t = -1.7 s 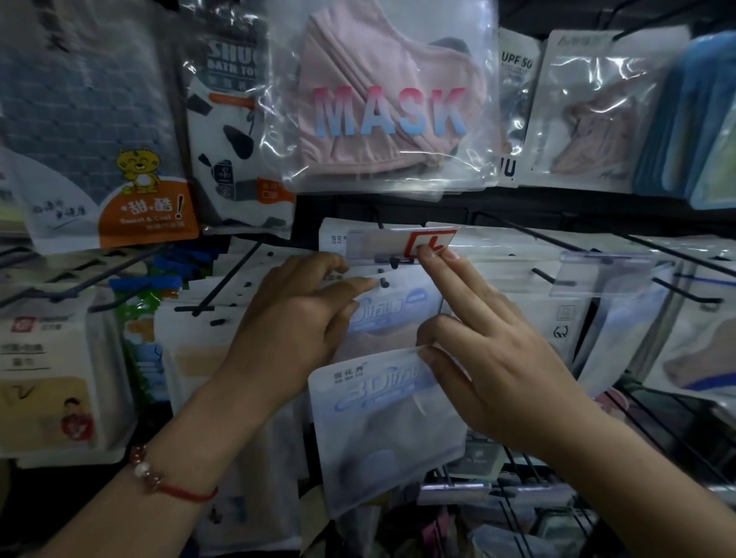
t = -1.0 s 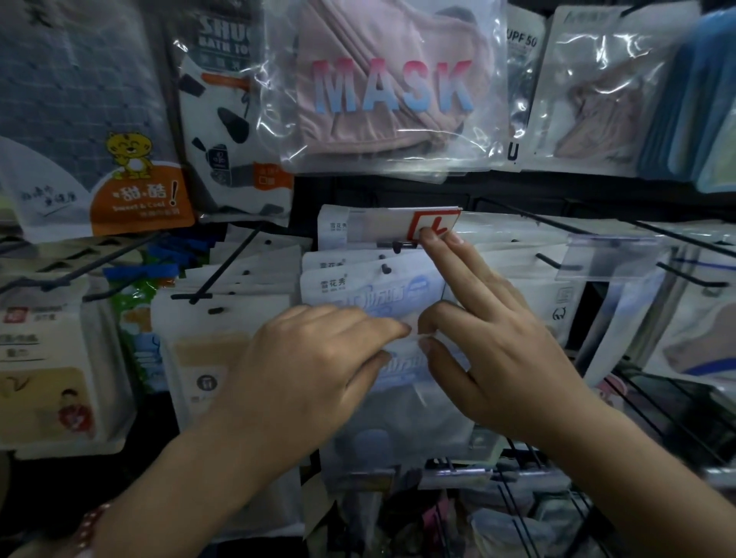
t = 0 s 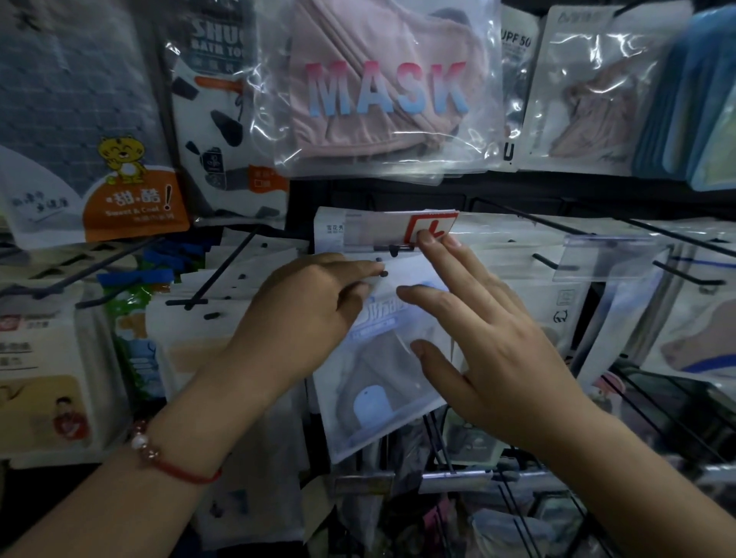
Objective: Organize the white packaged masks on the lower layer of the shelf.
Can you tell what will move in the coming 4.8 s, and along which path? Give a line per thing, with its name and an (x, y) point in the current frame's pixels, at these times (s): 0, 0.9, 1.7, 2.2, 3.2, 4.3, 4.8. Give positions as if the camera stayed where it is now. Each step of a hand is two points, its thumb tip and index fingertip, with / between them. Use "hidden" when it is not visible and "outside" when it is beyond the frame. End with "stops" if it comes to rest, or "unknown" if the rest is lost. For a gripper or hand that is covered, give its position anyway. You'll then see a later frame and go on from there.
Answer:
blue packet with gray mask: (379, 357) (380, 333) stops
blue packet with cream mask: (621, 316) (621, 316) (621, 316) (628, 319) outside (538, 441) (444, 447)
red and yellow price tag: (414, 228) (392, 271) stops
left hand: (363, 279)/(381, 262) (471, 414)/(454, 360) (604, 379)/(576, 322) (597, 344)/(595, 345) (694, 412)/(681, 373) (466, 372)/(463, 388) (411, 386)/(368, 380)
right hand: (419, 338)/(404, 295) (515, 411)/(510, 346) (674, 403)/(669, 348) (669, 375)/(667, 324) outside (550, 392)/(537, 298) (444, 360)/(417, 345)

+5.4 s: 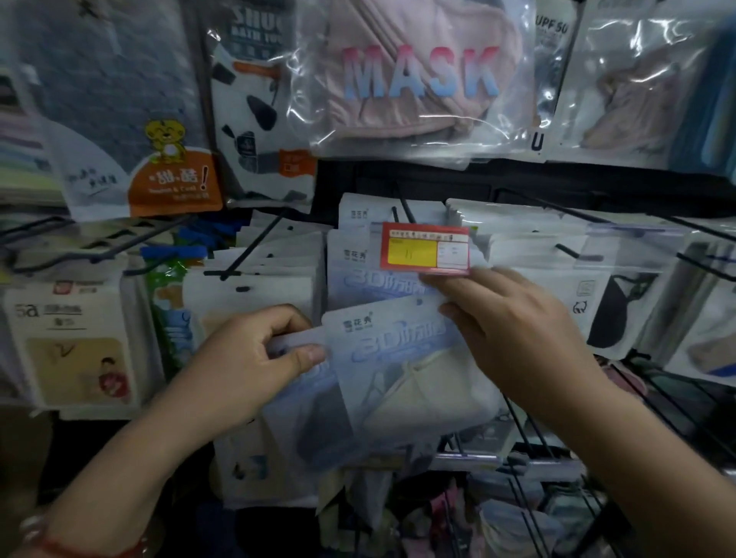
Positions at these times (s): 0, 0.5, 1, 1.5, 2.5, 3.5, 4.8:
blue packet with cream mask: (408, 368) (431, 383) (398, 388) (391, 388) (386, 388) (390, 331) (371, 326)
blue packet with dark mask: (308, 403) (329, 378) (399, 309) (397, 300) (386, 281) hidden hidden
red and yellow price tag: (425, 250) (438, 210) (439, 219) (438, 217) (440, 211) (443, 215) (412, 251)
left hand: (323, 345)/(310, 354) (325, 312)/(341, 286) (375, 276)/(401, 249) (375, 263)/(394, 237) (381, 328)/(390, 300) (382, 267)/(401, 246) (501, 384)/(498, 338)
right hand: (452, 306)/(435, 277) (456, 297)/(451, 299) (447, 323)/(448, 328) (438, 323)/(441, 329) (424, 323)/(425, 326) (425, 324)/(411, 293) (579, 403)/(573, 348)

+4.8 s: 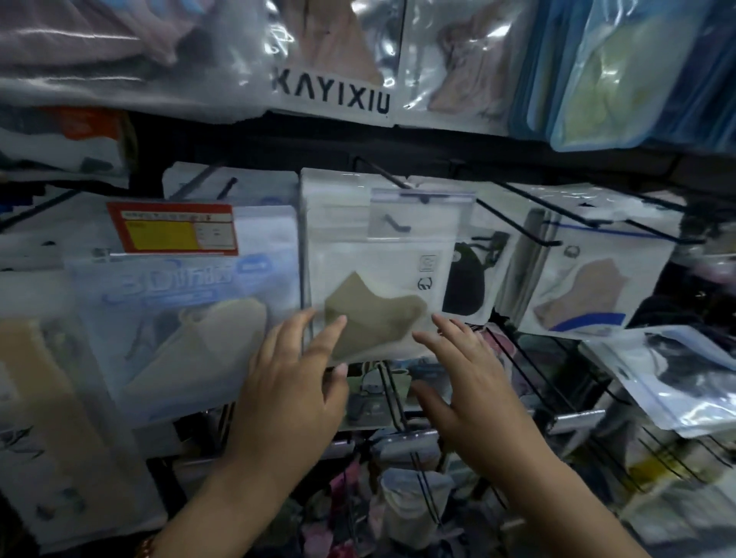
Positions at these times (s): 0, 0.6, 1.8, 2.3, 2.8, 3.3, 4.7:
white packet with olive mask: (377, 293) (394, 289) (419, 355) (429, 417) (516, 396) (633, 378) (637, 352)
white packet with gray mask: hidden hidden (326, 299) (359, 339) (428, 357) (528, 405) (520, 277)
left hand: (339, 369)/(337, 320) (356, 334)/(320, 277) (359, 345)/(377, 341) (380, 361)/(406, 374) (461, 333)/(443, 283) (568, 339)/(571, 317) (524, 232)/(514, 228)
right hand: (410, 380)/(407, 324) (437, 312)/(440, 283) (482, 357)/(463, 329) (502, 341)/(567, 277) (538, 358)/(543, 337) (630, 315)/(612, 305) (636, 299)/(611, 295)

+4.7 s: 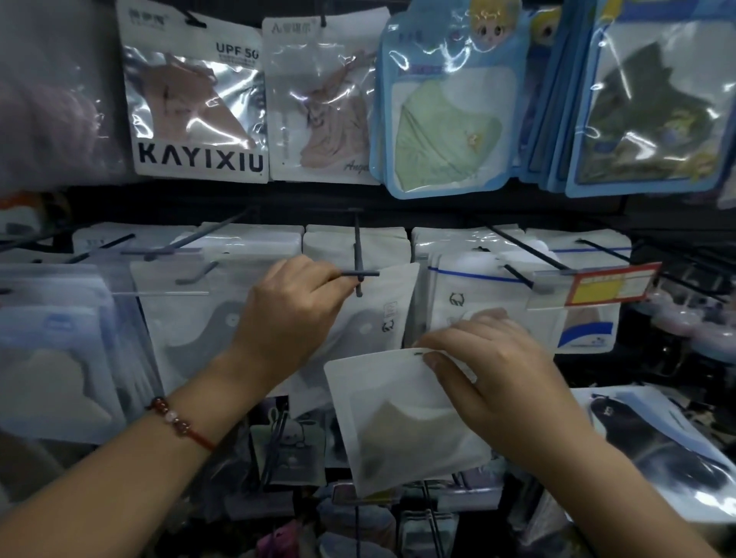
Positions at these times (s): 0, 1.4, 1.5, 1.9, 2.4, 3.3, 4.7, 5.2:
white packet with olive mask: (408, 420) (355, 364) (357, 366) (344, 353) (357, 322) (316, 331) stops
white packet with gray mask: (351, 328) (337, 278) (337, 278) (337, 278) (337, 278) hidden hidden hidden
white packet with gray mask: (195, 322) (195, 322) (195, 322) (195, 322) (195, 322) (195, 322) (158, 409) (216, 426)
left hand: (346, 281)/(343, 277) (346, 320)/(350, 299) (349, 311)/(354, 290) (344, 298)/(344, 287) (323, 326)/(322, 281) (189, 374)/(186, 332) (76, 402)/(90, 400) (169, 415)/(171, 401)
right hand: (434, 357)/(419, 351) (396, 308)/(388, 285) (396, 308)/(387, 279) (376, 324)/(381, 260) (342, 374)/(350, 301) (239, 391)/(247, 339) (249, 374)/(255, 374) (292, 401)/(290, 395)

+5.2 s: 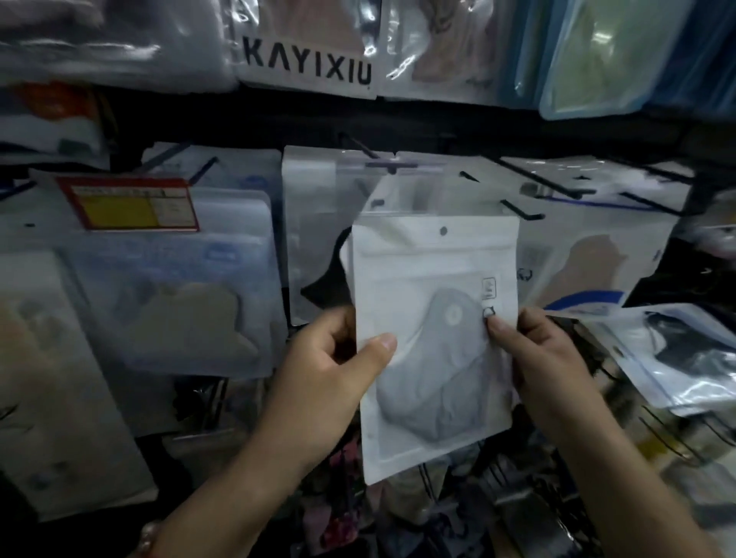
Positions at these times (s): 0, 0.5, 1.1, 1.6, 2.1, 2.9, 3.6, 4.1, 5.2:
white packet with gray mask: (435, 345) (469, 363) (479, 390) (467, 385) (471, 373) (548, 410) (568, 392) (581, 381) (586, 347)
white packet with black mask: (328, 259) (328, 259) (328, 259) (383, 275) (392, 263) (433, 422) (476, 385) (500, 378) (515, 309)
left hand: (389, 337)/(400, 323) (431, 353)/(437, 357) (362, 315)/(313, 290) (322, 260)/(281, 227) (343, 268)/(351, 261) (442, 310)/(440, 288) (543, 316)/(523, 324) (560, 318)/(524, 318) (503, 269)/(525, 264)
right hand: (489, 320)/(476, 315) (511, 339)/(493, 324) (528, 313)/(528, 307) (516, 312)/(515, 303) (522, 302)/(510, 291) (547, 317)/(554, 306) (575, 319)/(565, 299) (586, 317)/(570, 269) (599, 295)/(593, 276)

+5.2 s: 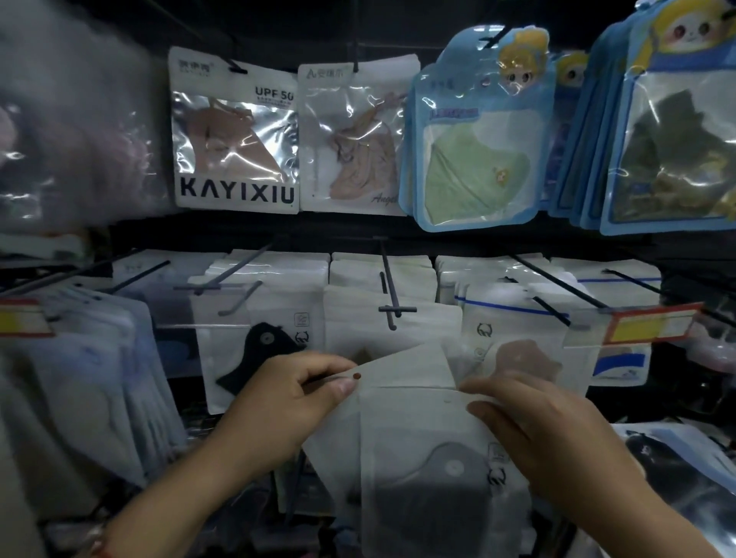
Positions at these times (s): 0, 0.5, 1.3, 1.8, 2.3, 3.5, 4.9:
white packet with gray mask: (443, 477) (422, 481) (435, 466) (416, 457) (400, 402) (357, 346) (357, 346)
white packet with black mask: (351, 426) (402, 375) (398, 354) (388, 347) hidden hidden hidden
white packet with black mask: (259, 345) (259, 345) (259, 345) (259, 345) (259, 345) (259, 345) (236, 435)
left hand: (352, 379)/(370, 376) (369, 340)/(380, 318) (365, 321)/(379, 306) (387, 391)/(388, 361) (371, 333)/(384, 321) (240, 378)/(226, 340) (147, 412)/(172, 376)
right hand: (474, 414)/(461, 391) (458, 411)/(443, 400) (451, 389)/(437, 379) (424, 380)/(408, 369) (429, 366)/(427, 303) (269, 431)/(261, 368) (285, 363)/(286, 343)

